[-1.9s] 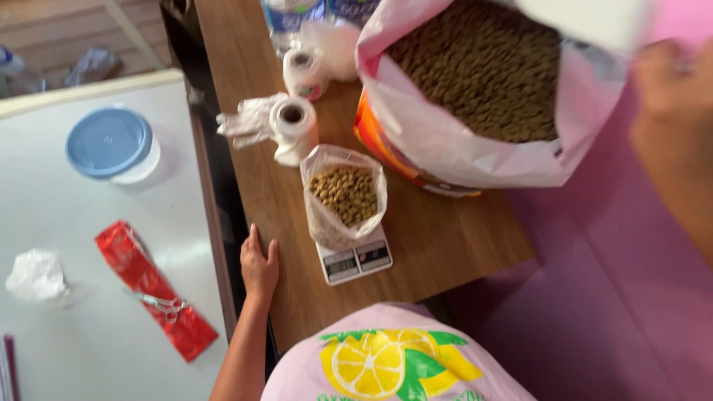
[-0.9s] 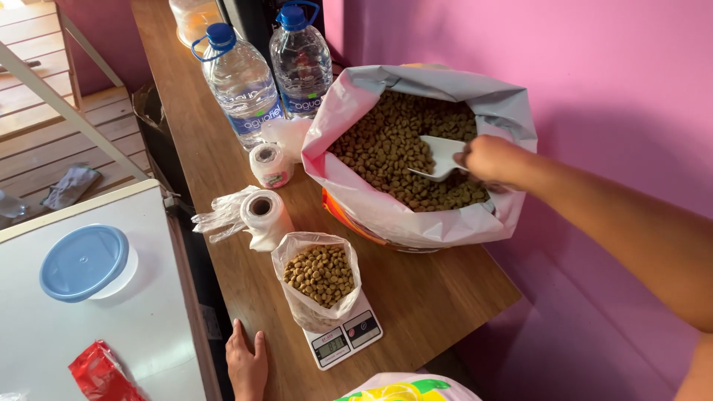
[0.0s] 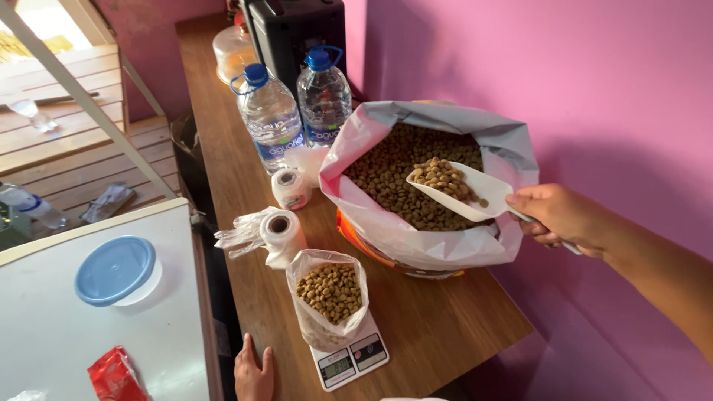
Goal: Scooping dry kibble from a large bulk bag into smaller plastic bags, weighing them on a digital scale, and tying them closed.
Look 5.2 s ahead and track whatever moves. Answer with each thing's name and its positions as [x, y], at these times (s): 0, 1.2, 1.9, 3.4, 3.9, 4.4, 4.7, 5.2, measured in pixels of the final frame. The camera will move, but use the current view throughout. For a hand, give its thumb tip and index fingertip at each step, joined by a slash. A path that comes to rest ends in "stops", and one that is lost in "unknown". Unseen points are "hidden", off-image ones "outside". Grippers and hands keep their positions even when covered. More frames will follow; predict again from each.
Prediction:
white plastic scoop: [479, 197] [404, 280] [365, 294] hidden hidden [553, 205] [473, 213] [452, 206]
left hand: [268, 349]/[245, 335] [267, 350]/[246, 335] [269, 355]/[246, 340] [262, 360]/[241, 346] [267, 371]/[242, 357] outside/[248, 385] stops
right hand: [508, 199]/[515, 219] [434, 280]/[450, 299] [387, 289]/[402, 295] unknown

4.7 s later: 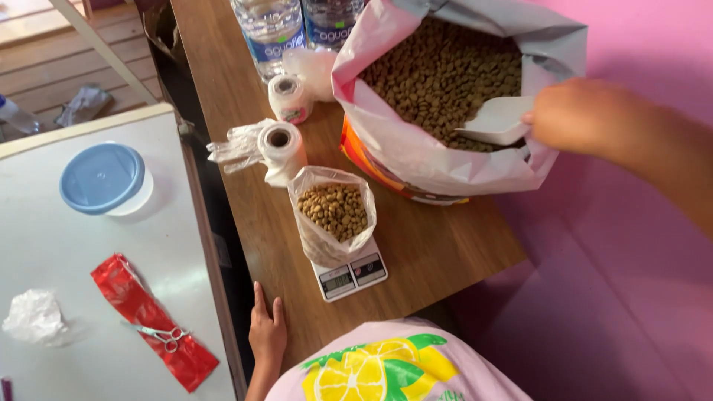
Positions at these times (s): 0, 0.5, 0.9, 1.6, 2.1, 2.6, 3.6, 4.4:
white plastic scoop: [507, 119] [484, 111] [499, 101] [519, 101] [488, 128] [431, 175] [369, 208] [432, 185]
right hand: [544, 123]/[536, 133] [494, 113]/[509, 132] [524, 116]/[536, 140] [564, 122]/[558, 141] [535, 145]/[528, 157] [477, 188]/[468, 190] [397, 223]/[410, 220] [483, 224]/[493, 208]

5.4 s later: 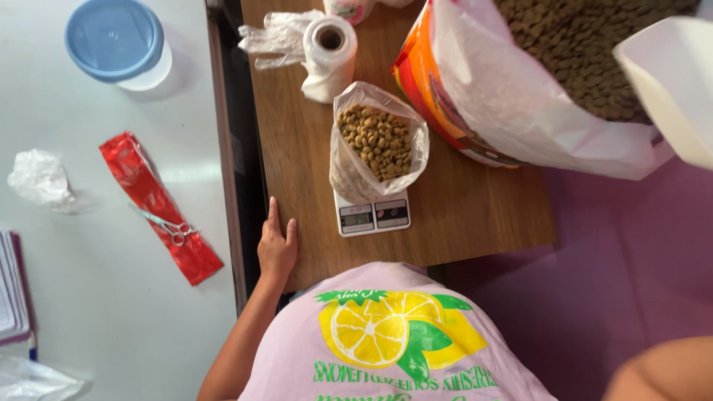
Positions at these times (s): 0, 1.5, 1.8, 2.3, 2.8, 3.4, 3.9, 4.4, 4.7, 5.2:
white plastic scoop: [674, 84] [628, 45] [675, 40] [598, 121] [506, 186] [436, 148] [452, 149] [451, 148] [420, 137] [514, 96]
right hand: [686, 184]/[680, 202] [645, 85]/[650, 96] [695, 94]/[695, 99] [639, 169]/[642, 151] [543, 229]/[548, 203] [457, 185]/[474, 163] [476, 187]/[492, 183] [475, 187]/[489, 180] [469, 156]/[450, 146] unknown

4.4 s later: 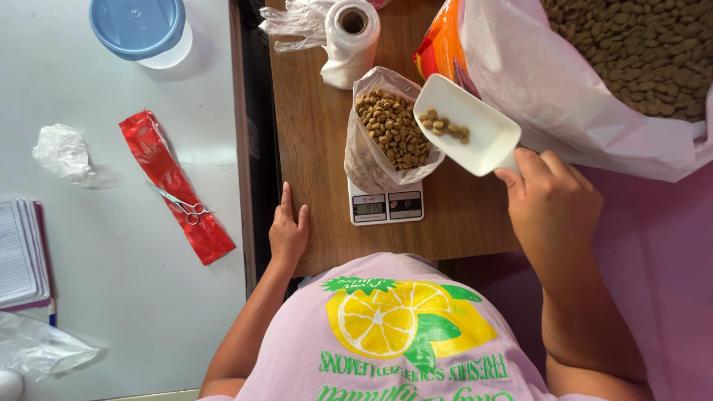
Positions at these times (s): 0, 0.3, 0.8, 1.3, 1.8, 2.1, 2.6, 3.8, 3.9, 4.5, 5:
white plastic scoop: [479, 133] [449, 117] [550, 79] [635, 47] [635, 43] [694, 25] [709, 78] [450, 161] [453, 158] [466, 157] [469, 158]
right hand: [502, 174]/[518, 167] [501, 140]/[481, 128] unknown

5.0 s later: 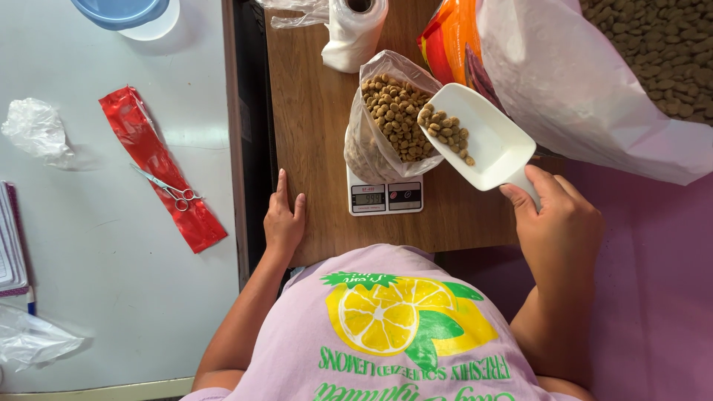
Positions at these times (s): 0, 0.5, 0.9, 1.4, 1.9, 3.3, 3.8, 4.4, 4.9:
white plastic scoop: [489, 145] [482, 150] [484, 147] [482, 151] [483, 153] outside outside [697, 57] [697, 57]
left hand: [301, 196]/[280, 172] [301, 196]/[280, 172] [300, 196]/[279, 172] [300, 196]/[279, 171] [300, 196]/[279, 172] [303, 195]/[282, 169] [303, 194]/[282, 168] [421, 198]/[428, 135] [366, 134]/[364, 137]
right hand: [507, 187]/[525, 174] [501, 191]/[519, 178] [502, 189]/[520, 174] [503, 194]/[522, 179] [503, 196]/[521, 181] outside outside [445, 143]/[428, 127] [446, 114]/[448, 120]

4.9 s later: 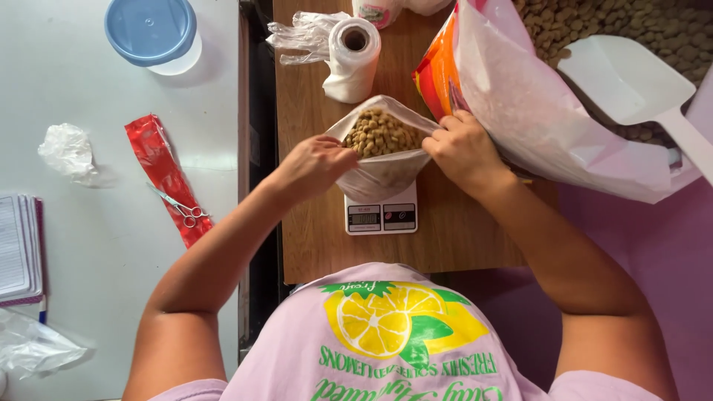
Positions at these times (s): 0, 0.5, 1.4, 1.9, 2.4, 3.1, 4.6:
small clear plastic bag of kibble: [380, 148] [380, 171] [389, 154] [390, 163] [393, 171] [386, 170] [386, 161]
left hand: [355, 160]/[353, 163] [352, 162]/[333, 153] [367, 132]/[353, 140] [361, 154]/[348, 160] [371, 207]/[360, 141] [375, 180]/[376, 176] [378, 136]/[378, 146]
right hand: [432, 143]/[434, 149] [421, 174]/[429, 169] [427, 144]/[429, 154] [433, 154]/[436, 165] [421, 207]/[445, 140] [413, 178]/[414, 176] [374, 190]/[384, 197]

